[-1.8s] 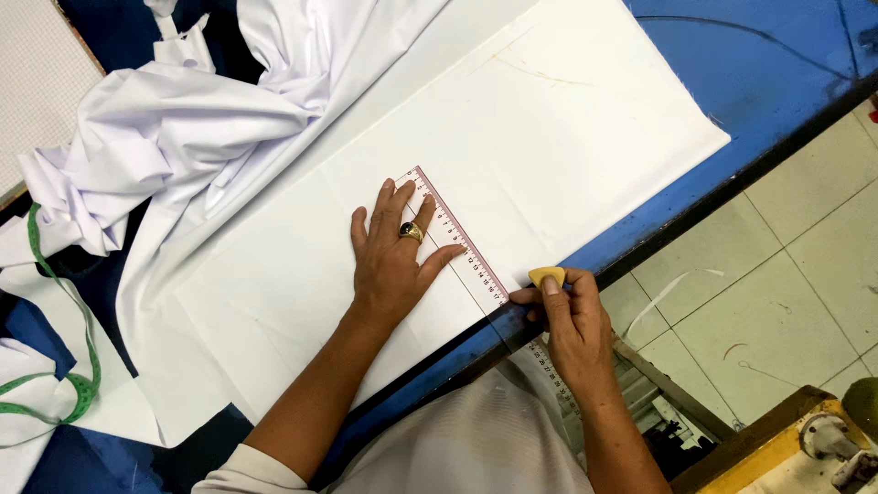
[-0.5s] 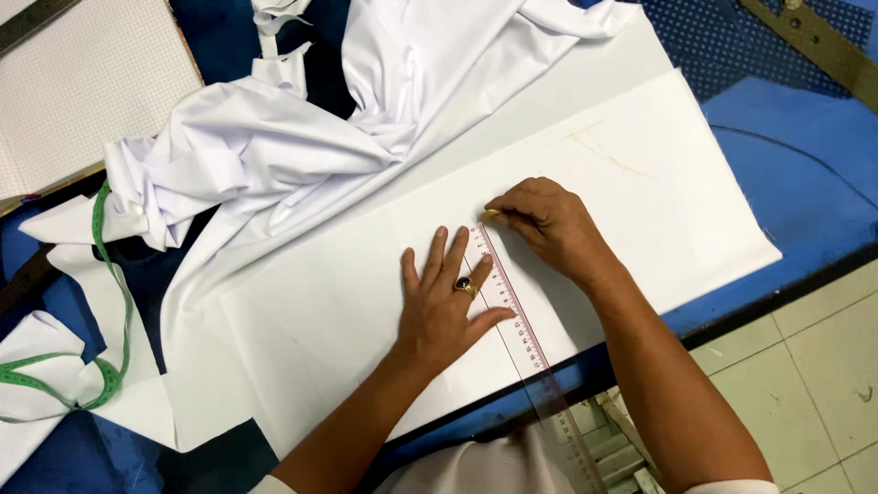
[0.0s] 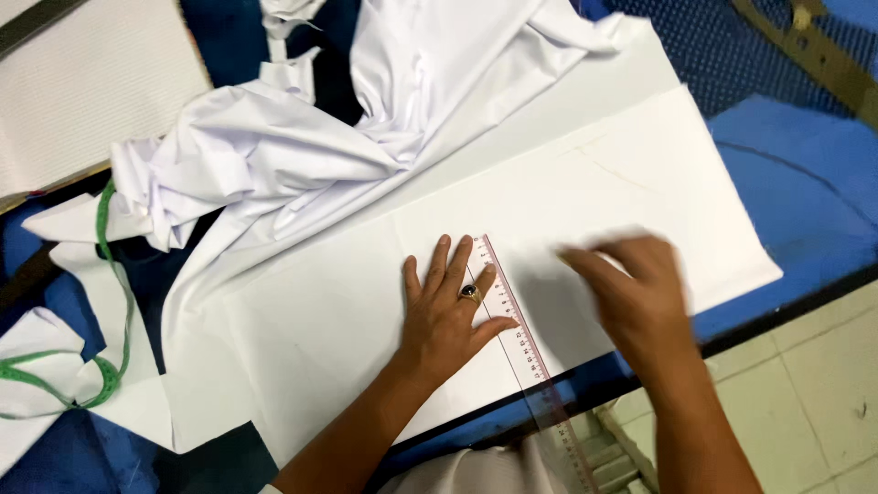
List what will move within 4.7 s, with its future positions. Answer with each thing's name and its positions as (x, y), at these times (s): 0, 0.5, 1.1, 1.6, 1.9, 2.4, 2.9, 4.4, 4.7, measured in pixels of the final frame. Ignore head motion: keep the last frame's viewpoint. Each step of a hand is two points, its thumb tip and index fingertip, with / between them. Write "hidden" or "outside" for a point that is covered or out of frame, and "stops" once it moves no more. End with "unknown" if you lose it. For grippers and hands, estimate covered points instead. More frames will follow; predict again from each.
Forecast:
clear ruler with red scale: (542, 398) (537, 393) (434, 389) (497, 362) (469, 373) (436, 327) (441, 322) (442, 300) (441, 299)
yellow tailor's chalk: (564, 250) (550, 309) (536, 371) (549, 343) (566, 303) (583, 132) (567, 146) (578, 142) (581, 145)
left hand: (518, 322)/(492, 269) (489, 309)/(470, 261) (309, 417)/(300, 398) (419, 409)/(406, 402) (369, 450)/(361, 446) (374, 387)/(364, 397) (383, 380)/(371, 397) (376, 360)/(360, 380) (378, 353)/(358, 373)

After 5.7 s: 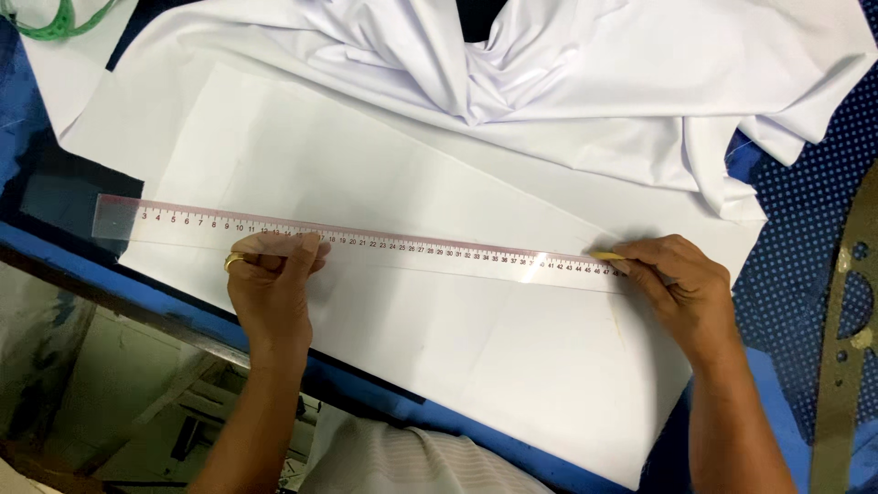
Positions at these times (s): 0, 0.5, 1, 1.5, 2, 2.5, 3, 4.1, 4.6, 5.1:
clear ruler with red scale: (394, 252) (382, 251) (366, 244) (336, 235) (314, 230) (287, 213) (279, 206) (191, 168) (202, 167) (171, 339)
yellow tailor's chalk: (606, 255) (592, 256) (572, 254) (557, 254) (531, 253) (480, 239) (446, 228) (337, 195) (210, 147) (429, 212)
left hand: (309, 237)/(285, 241) (293, 233)/(278, 241) (281, 228)/(258, 229) (260, 219)/(238, 219) (251, 214)/(224, 214) (229, 197)/(205, 197) (195, 178)/(172, 174) (141, 143)/(112, 143) (154, 143)/(136, 149) (44, 266)/(32, 253)
right hand: (624, 263)/(615, 251) (609, 265)/(601, 251) (581, 255)/(577, 248) (566, 257)/(560, 249) (538, 255)/(534, 246) (494, 244)/(486, 234) (457, 235)/(450, 224) (353, 202)/(341, 193) (229, 155)/(214, 142) (435, 222)/(434, 207)

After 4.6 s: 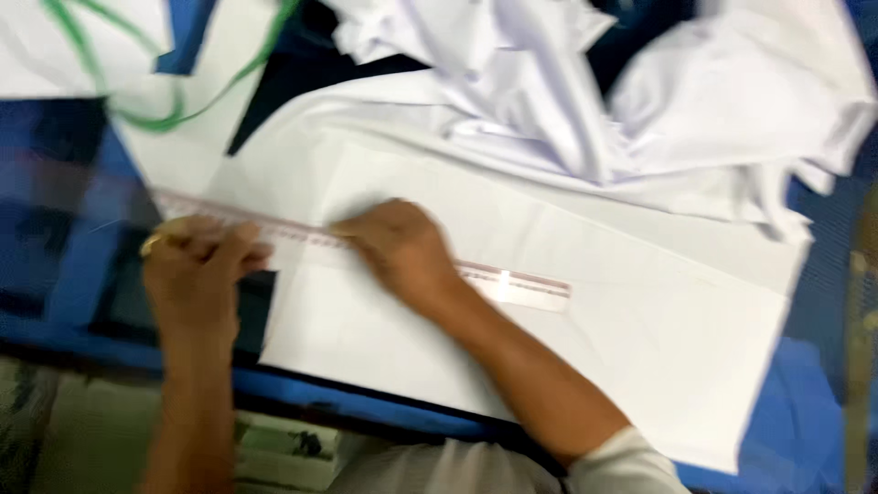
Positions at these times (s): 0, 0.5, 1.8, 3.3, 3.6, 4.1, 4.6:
clear ruler with red scale: (299, 244) (242, 420) (686, 385) (833, 354) (843, 334) (821, 327) (818, 305)
yellow tailor's chalk: (333, 231) (546, 269) (741, 478) (818, 417) (815, 398) (791, 391) (783, 381)
left hand: (252, 227)/(229, 234) (95, 368)/(83, 356) (682, 357)/(665, 351) outside outside outside/(701, 484) (697, 475)/(691, 461)
right hand: (351, 236)/(338, 225) (559, 280)/(544, 262) (752, 489)/(737, 474) (828, 424)/(819, 411) (821, 404)/(814, 398) (797, 398)/(798, 386) (792, 389)/(800, 377)

